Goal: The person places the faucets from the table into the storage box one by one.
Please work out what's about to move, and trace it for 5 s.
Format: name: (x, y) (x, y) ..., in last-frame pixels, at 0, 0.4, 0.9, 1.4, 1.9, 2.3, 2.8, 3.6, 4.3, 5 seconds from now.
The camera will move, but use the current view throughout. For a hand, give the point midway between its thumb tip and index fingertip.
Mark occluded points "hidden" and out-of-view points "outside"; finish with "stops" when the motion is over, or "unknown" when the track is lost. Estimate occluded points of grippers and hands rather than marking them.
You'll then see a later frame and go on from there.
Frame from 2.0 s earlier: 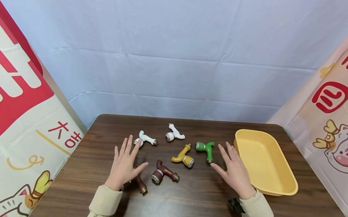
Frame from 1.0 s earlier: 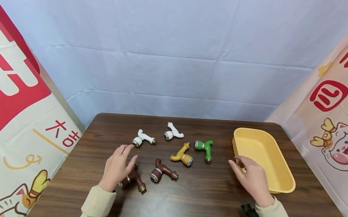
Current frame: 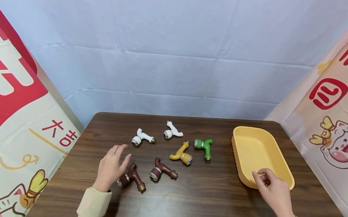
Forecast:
left hand: (133, 151) (133, 151) (133, 152) (133, 152) (132, 152) (130, 153) (130, 159) (133, 174) (133, 181) (133, 180)
right hand: (259, 174) (269, 180) (278, 190) (284, 193) (287, 186) (281, 182) stops

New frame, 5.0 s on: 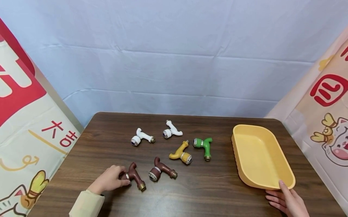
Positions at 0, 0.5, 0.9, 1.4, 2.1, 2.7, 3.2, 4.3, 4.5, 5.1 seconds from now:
brown faucet: (133, 174) (134, 168) (136, 162) (140, 157) (144, 152) (149, 149) (154, 148) (165, 145) (167, 144) (171, 141)
left hand: (133, 179) (135, 173) (137, 168) (140, 162) (144, 157) (148, 154) (154, 153) (165, 149) (166, 147) (171, 145)

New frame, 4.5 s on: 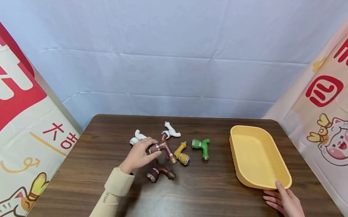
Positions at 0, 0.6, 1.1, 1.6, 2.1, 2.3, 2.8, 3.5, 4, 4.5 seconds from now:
brown faucet: (164, 145) (169, 142) (174, 140) (182, 138) (192, 140) (198, 140) (209, 138) (216, 136) (223, 137) (228, 141)
left hand: (164, 148) (169, 146) (175, 144) (181, 141) (191, 143) (197, 142) (208, 141) (215, 139) (222, 140) (227, 143)

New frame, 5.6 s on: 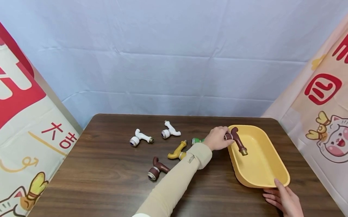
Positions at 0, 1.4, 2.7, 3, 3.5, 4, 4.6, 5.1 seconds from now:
brown faucet: (235, 136) (245, 141) (248, 146) stops
left hand: (236, 137) (246, 141) (249, 141) (250, 145) (251, 139) (250, 141) (243, 140) (233, 140)

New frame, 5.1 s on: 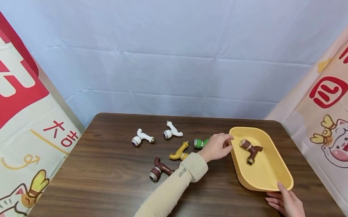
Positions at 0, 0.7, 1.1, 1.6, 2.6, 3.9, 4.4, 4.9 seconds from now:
left hand: (237, 142) (227, 147) (220, 147) (212, 151) (200, 157) (175, 167) (170, 172) (166, 173)

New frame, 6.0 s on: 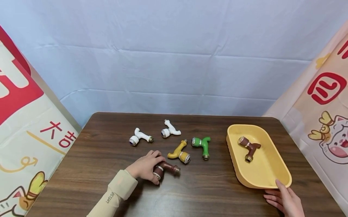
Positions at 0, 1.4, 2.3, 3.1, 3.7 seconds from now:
brown faucet: (163, 165) (174, 152) (187, 144) (202, 142) (214, 141)
left hand: (167, 172) (180, 158) (192, 151) (207, 148) (219, 148)

